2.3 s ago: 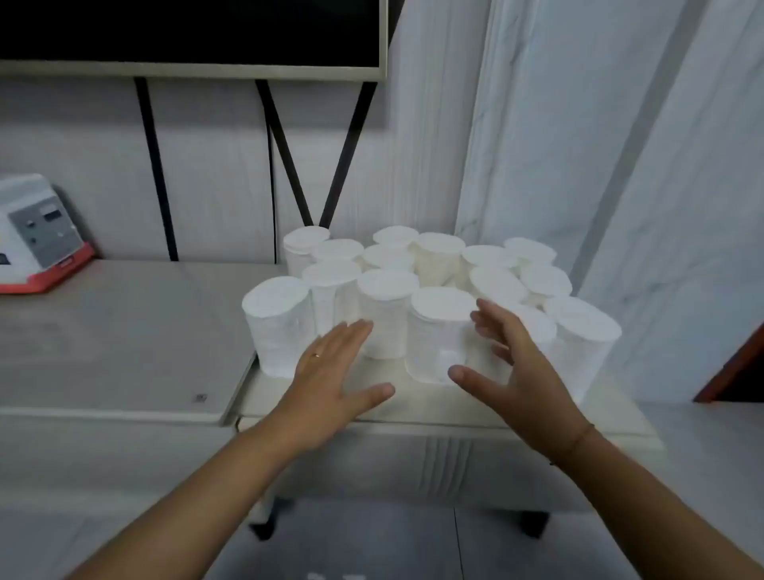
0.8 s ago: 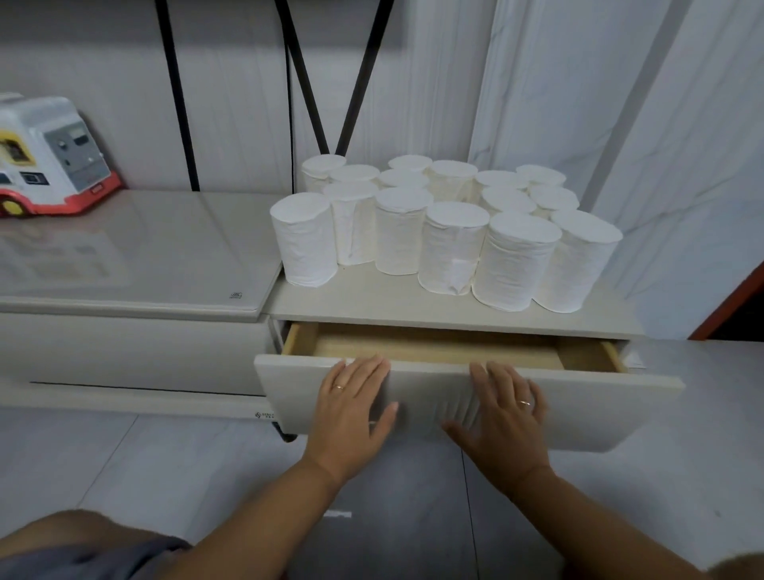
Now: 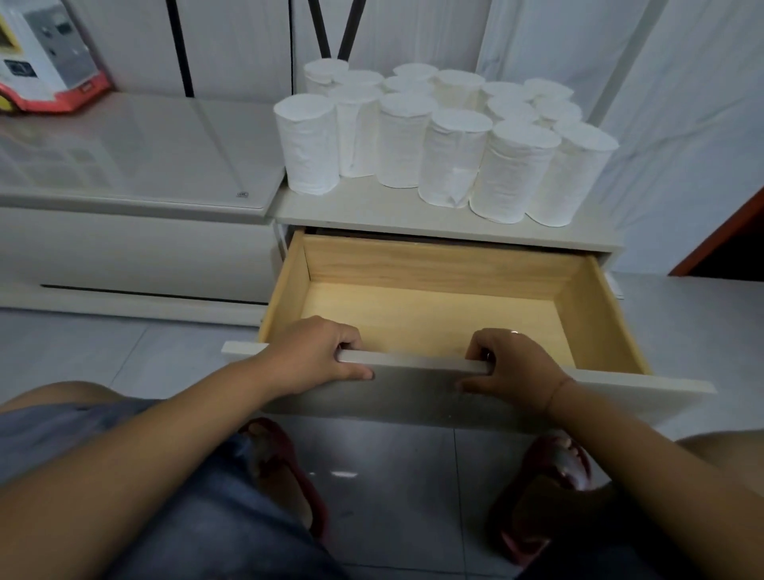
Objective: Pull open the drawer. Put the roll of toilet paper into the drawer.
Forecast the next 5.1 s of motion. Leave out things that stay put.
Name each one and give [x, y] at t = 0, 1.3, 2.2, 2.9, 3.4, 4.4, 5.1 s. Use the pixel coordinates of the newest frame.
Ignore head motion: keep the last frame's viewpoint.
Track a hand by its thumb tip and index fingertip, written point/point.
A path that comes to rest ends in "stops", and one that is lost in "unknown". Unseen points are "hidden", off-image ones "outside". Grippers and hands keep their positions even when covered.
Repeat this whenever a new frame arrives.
wooden drawer with grey front: [448, 335] [411, 318] stops
white toilet paper roll: [309, 143] [302, 138] [303, 139] [365, 246] [365, 284] [320, 257] [320, 244]
left hand: [373, 372]/[356, 362] [330, 265]/[307, 231] [325, 257]/[304, 229] [319, 259]/[303, 235] [321, 260]/[304, 234] [325, 265]/[317, 238] [324, 264]/[316, 238]
right hand: [454, 379]/[469, 363] [290, 144]/[336, 107] [285, 163]/[329, 123] [357, 296]/[371, 237] [368, 301]/[378, 278] [342, 250]/[348, 275] [423, 144]/[459, 99]

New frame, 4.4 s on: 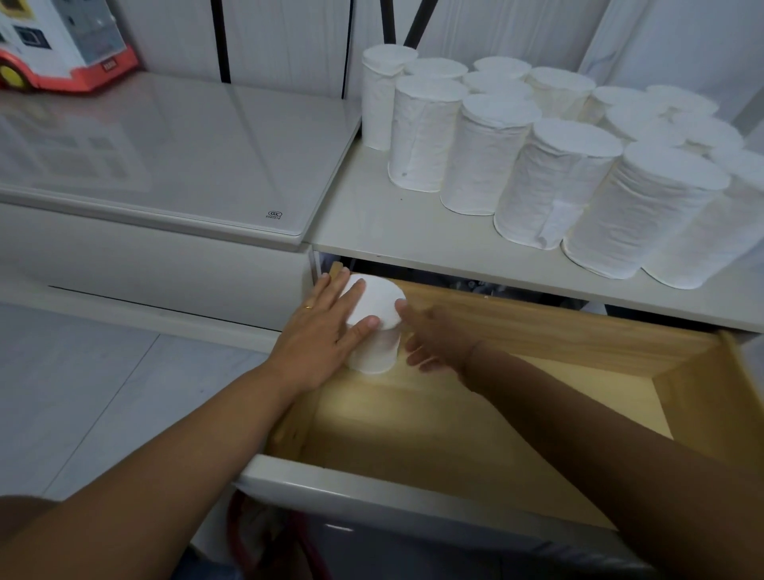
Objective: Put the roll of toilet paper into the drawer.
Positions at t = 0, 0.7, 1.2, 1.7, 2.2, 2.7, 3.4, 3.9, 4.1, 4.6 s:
white toilet paper roll: [553, 183] [544, 188] [485, 261] [450, 364] [371, 385] [365, 379] stops
white toilet paper roll: [487, 154] [487, 154] [487, 154] [487, 154] [487, 154] [487, 154] [470, 166] [459, 376] [458, 401] [382, 439]
right hand: [395, 297]/[397, 325] [518, 166]/[570, 107] [473, 271]/[487, 196] [433, 377]/[450, 310] [385, 362]/[392, 375] [438, 228]/[455, 240] [452, 180]/[475, 146] [469, 420]/[450, 340] [478, 451]/[444, 373] [401, 435]/[389, 438]

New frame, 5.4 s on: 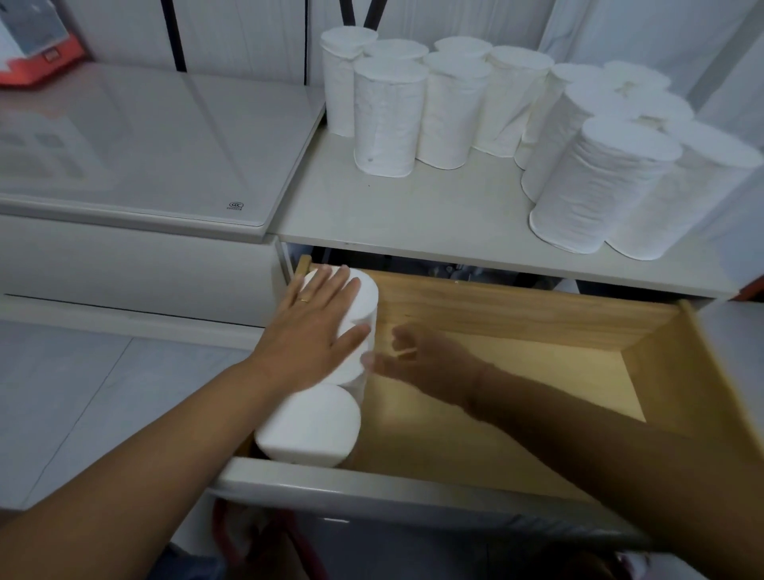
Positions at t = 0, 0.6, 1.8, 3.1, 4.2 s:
white toilet paper roll: [600, 184] [596, 181] [453, 347] [443, 312] [443, 312]
white toilet paper roll: [680, 190] [680, 190] [680, 190] [680, 190] [497, 358]
left hand: [363, 321]/[355, 273] [386, 319]/[369, 271] [383, 323]/[368, 270] [400, 337]/[400, 286] [403, 338]/[401, 286]
right hand: [360, 354]/[377, 339] [558, 183]/[636, 175] [451, 389]/[444, 324] [632, 208]/[737, 201] [496, 399]/[486, 327]

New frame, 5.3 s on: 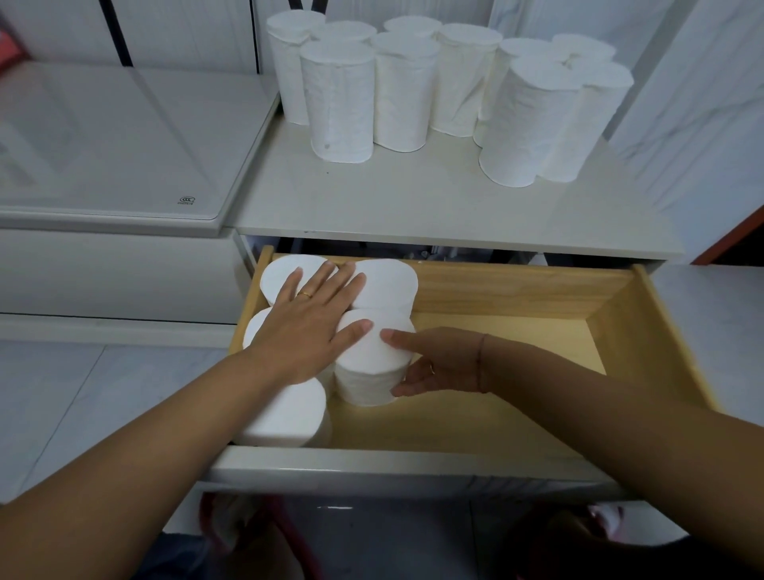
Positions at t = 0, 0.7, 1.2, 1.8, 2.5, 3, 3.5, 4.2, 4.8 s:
white toilet paper roll: [526, 122] [528, 122] [502, 152] [482, 336] [463, 399] [370, 420] stops
white toilet paper roll: [339, 102] [339, 102] [339, 102] [339, 102] [339, 102] [339, 102] [339, 102] [336, 102] [324, 126]
left hand: [366, 317]/[361, 268] [391, 310]/[384, 263] [391, 311]/[385, 262] [389, 312]/[384, 264] [390, 314]/[385, 265] [389, 314]/[384, 266] [389, 310]/[382, 262] [327, 253]/[306, 206] [330, 257]/[308, 210]
right hand: [380, 339]/[386, 350] [497, 125]/[555, 116] [483, 171]/[515, 138] [495, 372]/[475, 307] [486, 396]/[457, 384] [384, 410]/[382, 414] [434, 244]/[442, 261] [325, 107]/[377, 87] [305, 138]/[342, 99]

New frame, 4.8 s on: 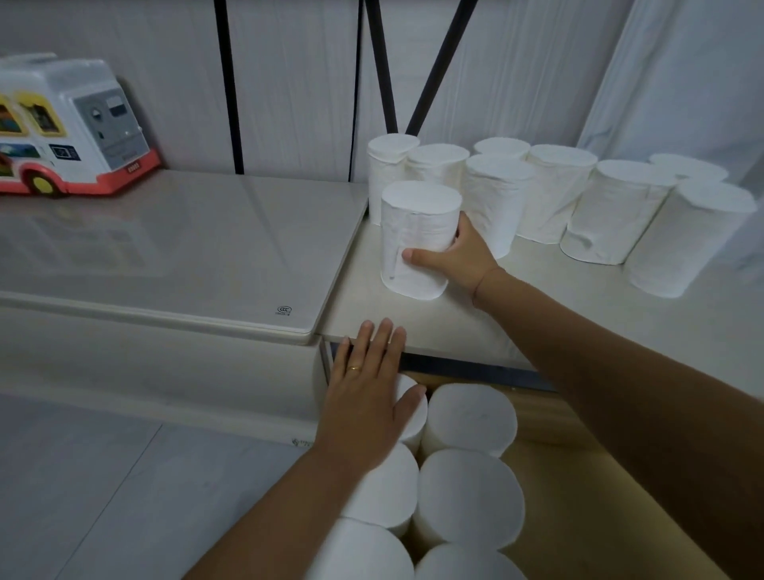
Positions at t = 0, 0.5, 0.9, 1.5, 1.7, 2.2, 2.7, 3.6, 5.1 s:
white toilet paper roll: [418, 239] [630, 421] [590, 470] [548, 449] [555, 450] [565, 439] stops
white toilet paper roll: [686, 238] [686, 238] [686, 238] [686, 238] [686, 238] [686, 238] [680, 262] [672, 504] [565, 529]
left hand: [420, 378]/[398, 323] [501, 450]/[479, 375] [501, 453]/[483, 384] [499, 453]/[483, 383] [539, 466]/[517, 389] [594, 452]/[575, 385] [596, 455]/[578, 386] [562, 455]/[552, 392] [561, 454]/[551, 389]
right hand: [400, 251]/[434, 212] [630, 470]/[601, 372] [588, 515]/[581, 426] [556, 433]/[553, 433] [567, 415]/[567, 438] [666, 249]/[739, 228] [643, 277]/[693, 247] [649, 560]/[651, 450] [582, 506]/[569, 503]

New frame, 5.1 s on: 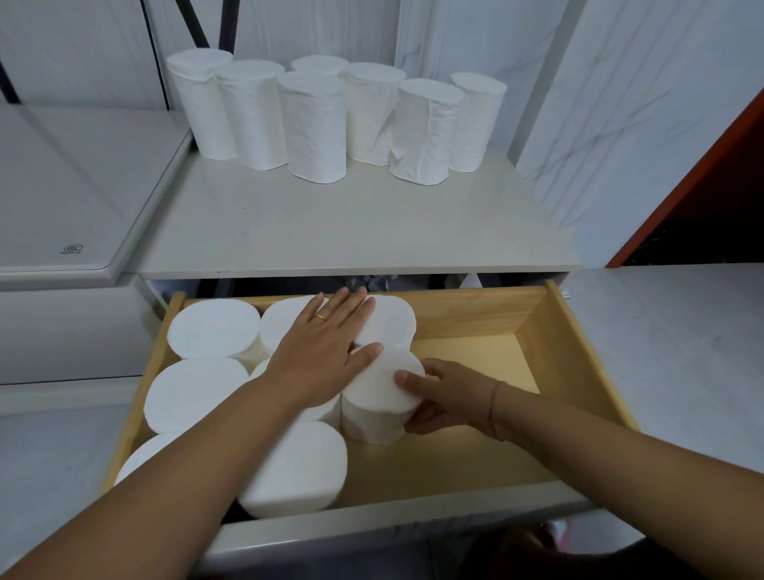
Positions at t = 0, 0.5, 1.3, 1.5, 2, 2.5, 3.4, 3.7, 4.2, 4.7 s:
white toilet paper roll: [314, 127] [314, 127] [321, 137] [340, 156] [483, 308] [467, 356] [449, 445] [393, 451] [395, 459] [395, 459]
left hand: [377, 338]/[372, 289] [307, 261]/[290, 223] [302, 263]/[290, 232] [303, 267]/[287, 232] [374, 344]/[366, 293] [374, 344]/[366, 296] [371, 345]/[366, 296] [371, 343]/[366, 296] [381, 309]/[377, 258] [393, 275]/[379, 244]
right hand: [392, 373]/[394, 377] [341, 180]/[364, 170] [305, 152]/[343, 138] [325, 175]/[360, 150] [490, 355]/[475, 285] [484, 395]/[467, 342] [462, 447]/[443, 433] [398, 448]/[405, 457] [433, 282]/[443, 305] [423, 149]/[461, 134]

